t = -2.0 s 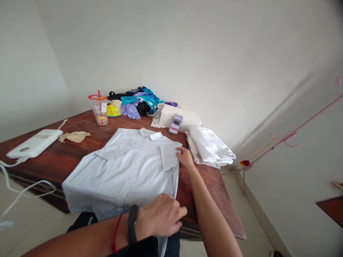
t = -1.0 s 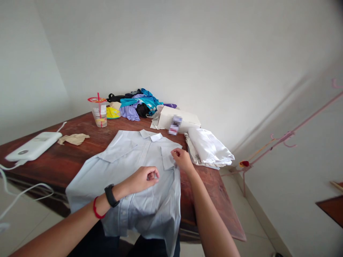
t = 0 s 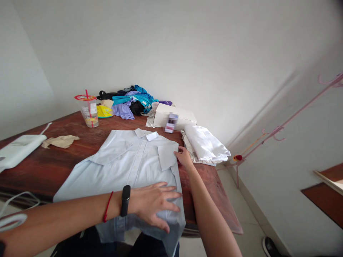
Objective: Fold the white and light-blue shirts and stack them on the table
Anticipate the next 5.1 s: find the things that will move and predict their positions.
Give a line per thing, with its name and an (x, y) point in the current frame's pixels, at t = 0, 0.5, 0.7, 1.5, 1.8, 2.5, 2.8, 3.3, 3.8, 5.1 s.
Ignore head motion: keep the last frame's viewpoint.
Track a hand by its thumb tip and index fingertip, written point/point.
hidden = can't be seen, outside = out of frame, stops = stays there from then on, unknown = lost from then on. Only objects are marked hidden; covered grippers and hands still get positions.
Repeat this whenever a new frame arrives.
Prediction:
light-blue short-sleeved shirt: (131, 178) (133, 178) (134, 176) (135, 176) (134, 174) (136, 170) (135, 170) (132, 173) (133, 175) (134, 177)
left hand: (170, 233)/(184, 213) (169, 166)/(176, 163) (170, 167)/(176, 167) (172, 176)/(172, 175) (172, 172)/(175, 170) (167, 168)/(173, 169) (170, 173)/(178, 172) (172, 176)/(179, 177) (170, 172)/(172, 175) (171, 174)/(167, 152)
right hand: (175, 152)/(177, 147) (176, 150)/(178, 146) (177, 150)/(178, 146) (170, 150)/(170, 144) (166, 154)/(166, 146) (172, 148)/(171, 143) (173, 149)/(171, 144) (179, 148)/(177, 143) (177, 149)/(176, 147) (177, 149)/(176, 146)

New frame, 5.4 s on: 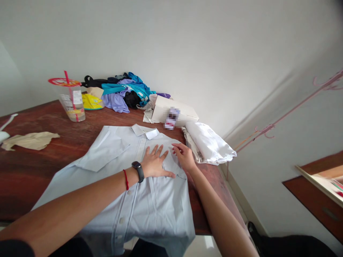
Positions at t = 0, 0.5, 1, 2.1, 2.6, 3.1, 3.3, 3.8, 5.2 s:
left hand: (176, 178)/(168, 151) (172, 163)/(166, 149) (169, 160)/(166, 148) (167, 157)/(166, 148) (163, 151)/(167, 147) (168, 148)/(171, 143) (169, 149)/(174, 139) (171, 165)/(176, 161) (186, 168)/(181, 152)
right hand: (175, 147)/(171, 145) (175, 146)/(173, 147) (173, 149)/(170, 149) (170, 151)/(171, 144) (162, 158)/(163, 144) (168, 149)/(173, 149) (173, 148)/(177, 151) (190, 141)/(189, 142) (181, 149)/(188, 150)

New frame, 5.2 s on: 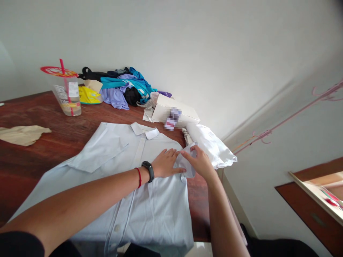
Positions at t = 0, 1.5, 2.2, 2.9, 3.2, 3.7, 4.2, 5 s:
light-blue short-sleeved shirt: (129, 184) (137, 176) (137, 176) (134, 179) (135, 175) stops
left hand: (186, 171)/(181, 154) (190, 229)/(202, 209) (192, 227)/(201, 209) (194, 224)/(200, 207) (194, 223)/(200, 207) (188, 185)/(196, 182) (176, 166)/(180, 165) (185, 187)/(186, 167)
right hand: (182, 151)/(189, 153) (182, 149)/(179, 147) (177, 150)/(174, 151) (163, 161)/(162, 149) (163, 157)/(162, 146) (182, 146)/(177, 143) (181, 146)/(176, 142) (183, 147)/(179, 142)

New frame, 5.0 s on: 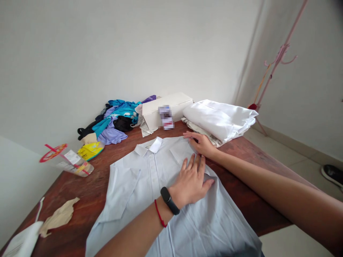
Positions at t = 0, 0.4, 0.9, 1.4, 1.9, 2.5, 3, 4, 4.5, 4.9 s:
light-blue short-sleeved shirt: (159, 196) (158, 201) (159, 200) (162, 197) (161, 198) (160, 198) (160, 198) (160, 204) (159, 199) (159, 200)
left hand: (214, 181)/(204, 157) (190, 157)/(191, 157) (175, 150)/(180, 149) (171, 151)/(177, 150) (190, 165)/(187, 141) (198, 174)/(191, 150) (199, 176)/(190, 148) (197, 177)/(183, 157) (125, 189)/(123, 176) (126, 190)/(123, 177)
right hand: (190, 140)/(183, 138) (186, 142)/(182, 140) (180, 155)/(176, 153) (183, 155)/(185, 142) (187, 149)/(184, 139) (184, 144)/(180, 143) (180, 146)/(184, 150) (182, 153)/(179, 148) (185, 146)/(180, 142) (191, 135)/(185, 136)

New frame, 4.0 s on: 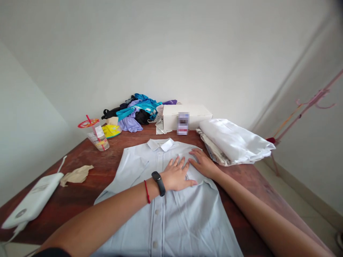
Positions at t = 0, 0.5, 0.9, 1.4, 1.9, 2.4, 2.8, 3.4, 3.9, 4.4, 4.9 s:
light-blue short-sleeved shirt: (159, 196) (159, 191) (159, 193) (162, 195) (163, 201) (163, 200) (162, 200) (160, 209) (156, 218) (146, 210) (142, 200)
left hand: (200, 184)/(190, 163) (133, 172)/(133, 161) (133, 173)/(133, 161) (140, 218)/(142, 186) (121, 210)/(125, 199) (107, 193)/(107, 185) (103, 222)/(96, 205) outside/(80, 244) outside (65, 256)/(64, 254) (60, 230)/(65, 219)
right hand: (190, 159)/(189, 154) (195, 154)/(191, 148) (204, 146)/(198, 145) (198, 152)/(192, 150) (197, 154)/(191, 153) (196, 154)/(191, 154) (194, 156)/(190, 157) (193, 158)/(191, 159) (161, 173)/(158, 167) (142, 160)/(146, 151) (144, 147)/(147, 141)

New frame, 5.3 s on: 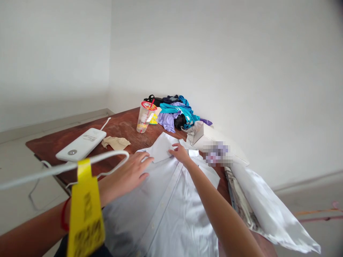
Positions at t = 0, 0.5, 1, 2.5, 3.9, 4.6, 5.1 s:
light-blue short-sleeved shirt: (163, 194) (162, 191) (162, 188) (162, 190) (161, 188) stops
left hand: (147, 173)/(155, 164) (154, 139)/(155, 132) (145, 132)/(148, 137) (151, 136)/(150, 138) (150, 137)/(143, 146) (143, 174)/(152, 158) (141, 158)/(138, 159)
right hand: (168, 151)/(171, 148) (166, 122)/(168, 121) (165, 131)/(164, 130) (159, 134)/(161, 134) (150, 138)/(152, 134) (142, 144)/(143, 136) (139, 149)/(141, 137)

